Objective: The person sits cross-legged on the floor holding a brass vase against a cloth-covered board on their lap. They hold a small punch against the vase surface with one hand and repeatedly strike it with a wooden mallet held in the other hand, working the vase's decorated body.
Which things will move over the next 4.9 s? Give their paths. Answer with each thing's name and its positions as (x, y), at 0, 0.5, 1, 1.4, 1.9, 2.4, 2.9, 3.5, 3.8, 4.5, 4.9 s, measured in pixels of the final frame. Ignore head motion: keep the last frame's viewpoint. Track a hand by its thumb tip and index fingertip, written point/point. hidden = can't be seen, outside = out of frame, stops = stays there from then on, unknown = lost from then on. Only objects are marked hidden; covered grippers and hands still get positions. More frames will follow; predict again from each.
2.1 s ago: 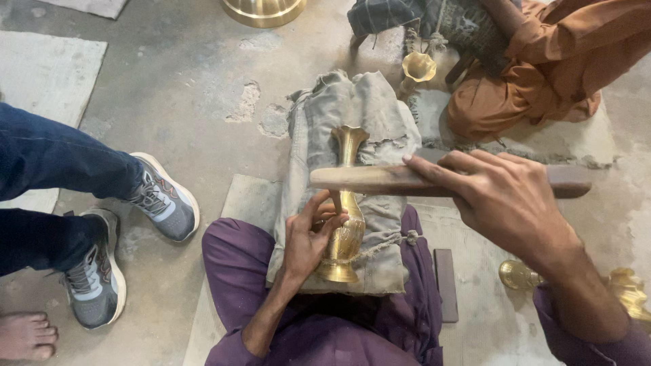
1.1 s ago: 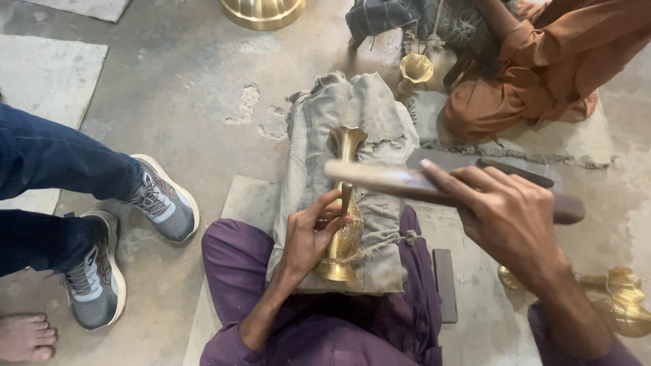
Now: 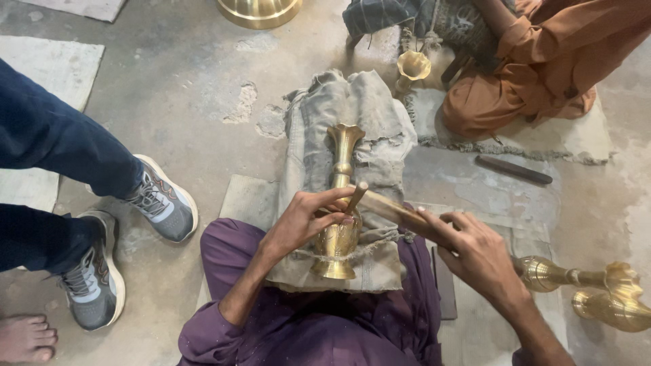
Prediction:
long wooden mallet: (432, 230) (444, 191) (447, 217) (454, 195) (441, 172) (437, 171) (448, 189) (446, 207) (430, 158) (424, 169) (446, 187)
small punch: (355, 199) (354, 200) (364, 207) (356, 204) (342, 197) (336, 199) (335, 202) (332, 195) (331, 196) (330, 198) (339, 201)
left hand: (346, 217)/(355, 187) (344, 218)/(354, 187) (352, 223)/(369, 197) (344, 222)/(356, 192) (347, 221)/(342, 191) (345, 219)/(334, 191) (344, 220)/(333, 192) (343, 214)/(331, 185) (342, 215)/(329, 188) (343, 217)/(329, 189) (347, 218)/(339, 190)
right hand: (440, 247)/(423, 210) (462, 226)/(462, 176) (460, 234)/(450, 200) (462, 227)/(469, 185) (449, 202)/(436, 155) (445, 191)/(415, 155) (451, 193)/(415, 165) (450, 210)/(412, 183) (451, 194)/(440, 135) (445, 194)/(422, 142) (450, 191)/(417, 164)

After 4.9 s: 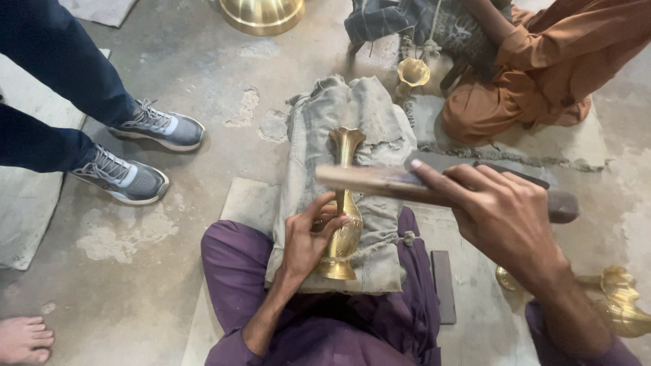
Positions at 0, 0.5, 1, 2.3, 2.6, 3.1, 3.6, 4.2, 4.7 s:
long wooden mallet: (446, 190) (449, 206) (451, 215) (473, 259) (454, 226) (425, 243) (414, 250) (470, 290) (475, 265)
small punch: (340, 203) (351, 204) (361, 208) (340, 186) (365, 202) (377, 225) (378, 233) (376, 242) (377, 232)
left hand: (347, 220)/(339, 193) (350, 222)/(349, 190) (351, 225)/(360, 196) (339, 210)/(339, 176) (349, 219)/(369, 192) (353, 233)/(383, 215) (355, 238)/(382, 225) (351, 239)/(380, 229) (354, 234)/(381, 222)
right hand: (449, 194)/(417, 167) (454, 213)/(435, 185) (457, 225)/(447, 192) (404, 267)/(421, 255) (405, 264)/(417, 250) (415, 275)/(437, 250) (420, 288)/(428, 246) (444, 283)/(463, 264) (448, 271)/(469, 252)

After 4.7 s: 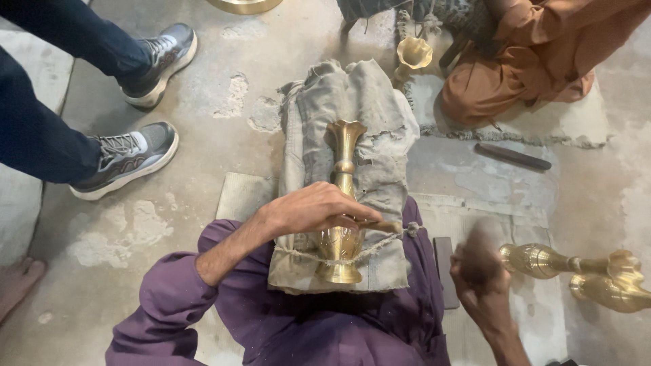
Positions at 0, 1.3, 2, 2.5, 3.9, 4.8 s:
long wooden mallet: (480, 254) (449, 161) (463, 169) (457, 166) (496, 224) (492, 263)
small punch: (380, 226) (351, 189) (340, 192) (328, 195) (374, 215) (387, 215)
left hand: (357, 229)/(384, 216) (350, 213)/(350, 181) (346, 211)/(339, 181) (340, 212)/(328, 188) (355, 226)/(380, 205) (363, 227)/(389, 208)
right hand: (453, 260)/(475, 241) (468, 194)/(454, 148) (456, 172)/(430, 140) (452, 166)/(417, 141) (462, 242)/(479, 222) (409, 262)/(420, 255)

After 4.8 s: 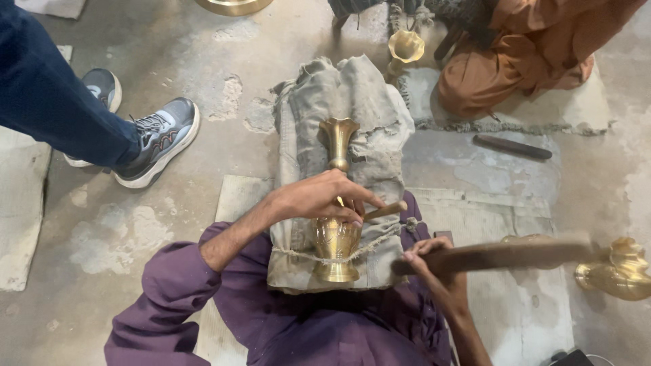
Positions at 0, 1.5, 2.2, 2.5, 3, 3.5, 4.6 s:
long wooden mallet: (493, 256) (470, 229) (430, 213) (432, 159) (447, 153) (442, 154) (464, 172)
small punch: (384, 211) (381, 208) (338, 184) (336, 185) (339, 182) (348, 186) (359, 193)
left hand: (361, 224)/(387, 204) (358, 220)/(382, 198) (345, 206)/(337, 175) (344, 207)/(333, 176) (345, 208)/(336, 175) (347, 209)/(346, 177) (352, 214)/(360, 181)
right hand: (409, 258)/(420, 251) (455, 253)/(468, 237) (440, 243)/(435, 200) (445, 190)/(441, 153) (457, 167)/(433, 135) (458, 181)/(444, 138) (466, 217)/(474, 166)

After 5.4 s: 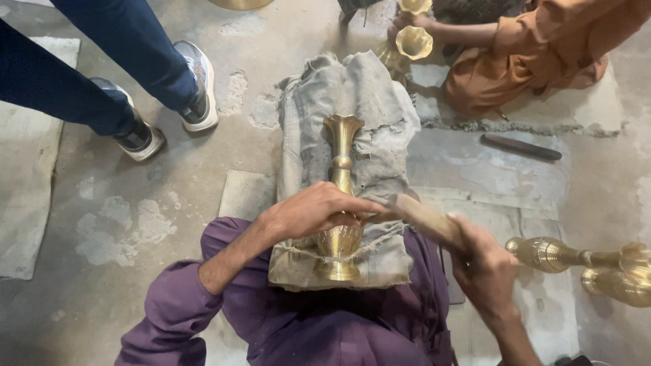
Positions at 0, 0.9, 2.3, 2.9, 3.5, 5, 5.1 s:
long wooden mallet: (448, 232) (496, 258) (391, 227) (372, 219) (449, 203) (436, 193) (404, 196)
small punch: (380, 217) (271, 168) (285, 211) (282, 209) (319, 206) (318, 220) (315, 221)
left hand: (358, 227)/(386, 212) (295, 185)/(287, 161) (302, 228)/(282, 200) (300, 225)/(272, 200) (333, 222)/(308, 190) (335, 225)/(317, 211) (333, 227)/(311, 211)
right hand: (458, 241)/(466, 219) (445, 261)/(465, 248) (371, 273)/(379, 257) (359, 262)/(368, 247) (392, 244)/(399, 225) (427, 197)/(386, 176) (416, 200)/(375, 175)

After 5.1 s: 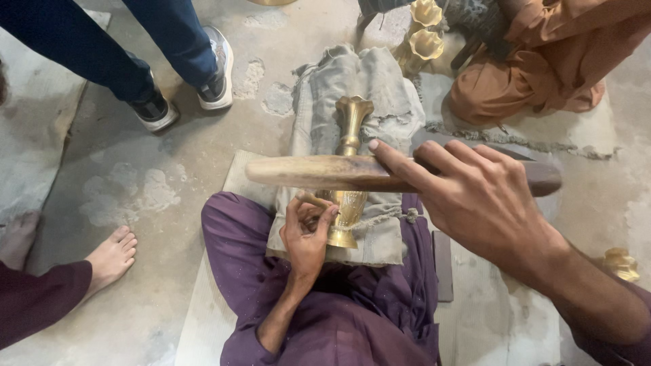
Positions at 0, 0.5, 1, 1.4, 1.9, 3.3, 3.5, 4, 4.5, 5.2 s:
long wooden mallet: (405, 174) (412, 181) (424, 167) (447, 182) (431, 183) (454, 209) (444, 188) (441, 205) (449, 181) (440, 167)
small punch: (316, 201) (318, 201) (330, 193) (339, 192) (338, 199) (338, 209) (333, 193) (347, 187) (352, 191) (350, 192)
left hand: (332, 210)/(313, 192) (336, 208)/(320, 195) (340, 208)/(327, 183) (340, 208)/(334, 180) (339, 213)/(336, 187) (342, 221)/(335, 202) (337, 210)/(328, 184) (343, 206)/(348, 174) (343, 208)/(348, 179) (345, 210)/(348, 181)
right hand: (415, 181)/(380, 151) (412, 189)/(381, 156) (445, 184)/(417, 148) (458, 191)/(427, 155) (449, 192)/(426, 163) (455, 205)/(433, 182) (461, 211)/(451, 166) (451, 211)/(431, 179) (463, 201)/(456, 161) (458, 195)/(447, 157)

